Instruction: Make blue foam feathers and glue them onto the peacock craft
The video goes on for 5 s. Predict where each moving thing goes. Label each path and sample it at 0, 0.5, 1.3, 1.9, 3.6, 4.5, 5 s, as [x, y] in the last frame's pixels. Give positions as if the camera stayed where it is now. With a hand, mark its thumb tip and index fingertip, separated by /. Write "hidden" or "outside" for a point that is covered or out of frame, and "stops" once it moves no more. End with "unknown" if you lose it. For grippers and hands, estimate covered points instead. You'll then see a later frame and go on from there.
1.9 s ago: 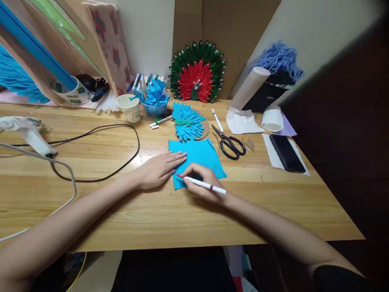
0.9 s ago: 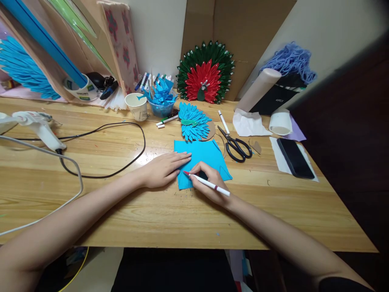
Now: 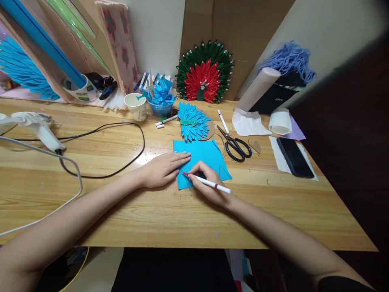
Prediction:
white marker with red tip: [208, 182] [205, 193] [227, 161] [242, 158] hidden [170, 138] [165, 128]
left hand: [179, 173]/[193, 160] [178, 173]/[193, 159] [181, 169]/[191, 161] [162, 126]/[160, 127] unknown
right hand: [192, 176]/[193, 178] [188, 187]/[187, 188] [217, 157]/[224, 155] [233, 145]/[223, 145] unknown

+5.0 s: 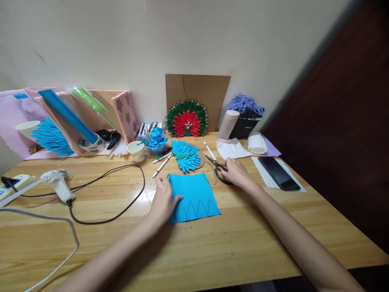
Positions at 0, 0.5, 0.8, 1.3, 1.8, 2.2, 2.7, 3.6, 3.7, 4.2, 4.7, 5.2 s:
black scissors: [218, 168] [234, 166] [234, 167] [250, 163] [237, 167] [219, 187] [221, 186] [220, 186] [221, 184] [222, 183] [223, 183] [221, 188]
blue craft sheet: [193, 196] [187, 166] [198, 176] [216, 170] [204, 148] [203, 146] [212, 152] [209, 156] [214, 160] [214, 159] [217, 161] [214, 163]
left hand: [180, 195]/[172, 177] [183, 159]/[183, 164] [201, 161]/[193, 170] [209, 158]/[203, 169] [188, 136]/[186, 148] [189, 137]/[189, 149] [196, 142]/[195, 154] [201, 146]/[198, 157] [204, 147]/[201, 159] [206, 150]/[205, 159] [209, 154]/[208, 161] [203, 148]/[198, 158]
right hand: [221, 169]/[222, 167] [228, 172]/[232, 174] [218, 171]/[223, 173] [234, 160]/[242, 163] [244, 160]/[224, 170] [226, 181]/[205, 196] [222, 178]/[212, 193] [222, 180]/[210, 192] [224, 178]/[211, 191] [225, 175]/[212, 188] [222, 174]/[213, 187] [223, 176]/[211, 193]

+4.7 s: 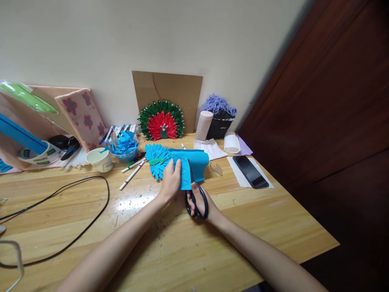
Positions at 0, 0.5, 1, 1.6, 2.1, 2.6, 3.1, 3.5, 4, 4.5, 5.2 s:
black scissors: [194, 191] [192, 198] [197, 200] [193, 193] [197, 192] [198, 186] [195, 192] stops
blue craft sheet: [191, 166] [187, 169] [191, 171] [189, 172] [194, 176] [195, 176] [186, 174] stops
left hand: [181, 160]/[180, 169] [174, 155]/[169, 166] [178, 158]/[175, 170] [173, 154]/[168, 167] [178, 158]/[174, 170] [183, 159]/[178, 170] [177, 154]/[168, 165] [180, 158]/[172, 168] [180, 158]/[170, 168] [179, 156]/[172, 166] [181, 161]/[174, 170]
right hand: [193, 182]/[186, 196] [193, 185]/[184, 204] [194, 183]/[189, 206] [191, 186]/[188, 200] [192, 183]/[189, 196] [196, 178]/[192, 192] [202, 185]/[187, 202] [202, 184]/[187, 201] [198, 185]/[189, 200] [192, 187]/[188, 198] [197, 184]/[188, 200]

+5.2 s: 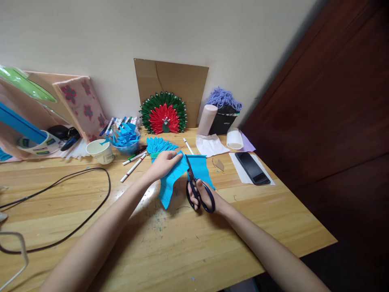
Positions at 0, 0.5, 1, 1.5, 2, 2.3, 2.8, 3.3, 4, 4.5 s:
black scissors: [196, 187] [196, 185] [196, 186] [195, 187] [195, 187] [196, 187] [199, 177] [200, 178] [177, 212] [176, 203]
blue craft sheet: [187, 169] [187, 168] [187, 168] [188, 168] [189, 169] [196, 169] [194, 173] stops
blue strip with zigzag lines: hidden hidden hidden hidden hidden hidden [175, 189] [181, 191] [165, 178] [166, 177]
left hand: [184, 155]/[176, 164] [184, 155]/[175, 163] [184, 156]/[178, 165] [185, 159]/[180, 167] [185, 162]/[179, 169] [183, 161]/[179, 169] [185, 159]/[179, 169] [174, 194]/[168, 200] [153, 178]/[153, 186] [159, 179]/[158, 188]
right hand: [199, 179]/[190, 193] [198, 180]/[190, 194] [193, 181]/[190, 193] [194, 182]/[189, 193] [195, 183]/[190, 194] [192, 184]/[192, 194] [191, 175]/[192, 186] [187, 184]/[191, 184] [184, 195]/[169, 232] [179, 188]/[166, 217]

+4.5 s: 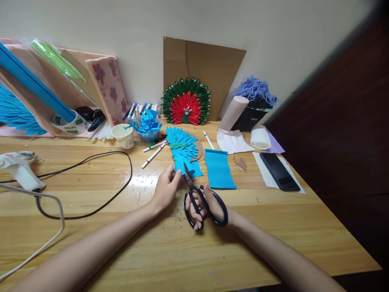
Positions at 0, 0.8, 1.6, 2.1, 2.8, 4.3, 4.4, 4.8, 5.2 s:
black scissors: [199, 195] [198, 197] [199, 196] [195, 188] [195, 190] [206, 176] [205, 179] [198, 196] [197, 193]
blue strip with zigzag lines: [188, 168] [187, 168] [191, 170] [191, 169] [192, 170] [186, 172] [186, 172] [181, 165] [178, 162]
left hand: [182, 170]/[180, 178] [180, 169]/[178, 178] [182, 171]/[179, 179] [181, 170]/[177, 178] [177, 169]/[172, 180] [180, 174]/[180, 168] [178, 173]/[179, 170] [175, 165]/[174, 159] [175, 167]/[176, 154]
right hand: [204, 182]/[186, 208] [202, 189]/[191, 208] [201, 189]/[192, 206] [198, 177]/[188, 199] [197, 186]/[190, 200] [221, 164]/[202, 185] [219, 165]/[198, 188] [212, 177]/[192, 213] [213, 181]/[188, 206]

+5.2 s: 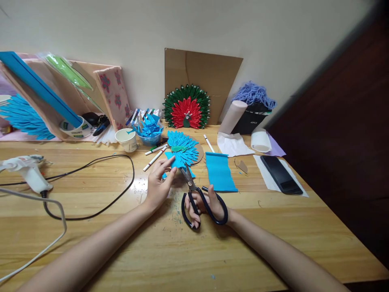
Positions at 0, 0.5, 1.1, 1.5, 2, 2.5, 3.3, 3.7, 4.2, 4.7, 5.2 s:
blue strip with zigzag lines: [179, 165] [179, 165] [178, 163] [179, 165] [180, 166] [178, 167] [182, 170] [186, 175] [186, 175] [189, 178] [189, 178]
left hand: [176, 169]/[176, 157] [178, 175]/[184, 167] [179, 174]/[181, 160] [180, 175]/[182, 161] [176, 173]/[182, 162] [174, 172]/[178, 162] [177, 171]/[174, 165] [179, 174]/[175, 167] [178, 174]/[173, 174] unknown
right hand: [212, 183]/[188, 208] [216, 192]/[190, 208] [214, 192]/[190, 207] [213, 190]/[190, 206] [213, 191]/[192, 208] [203, 198]/[192, 209] [205, 193]/[190, 209] [201, 192]/[189, 207] [201, 191]/[189, 207] [207, 195]/[193, 210] [212, 191]/[193, 213]

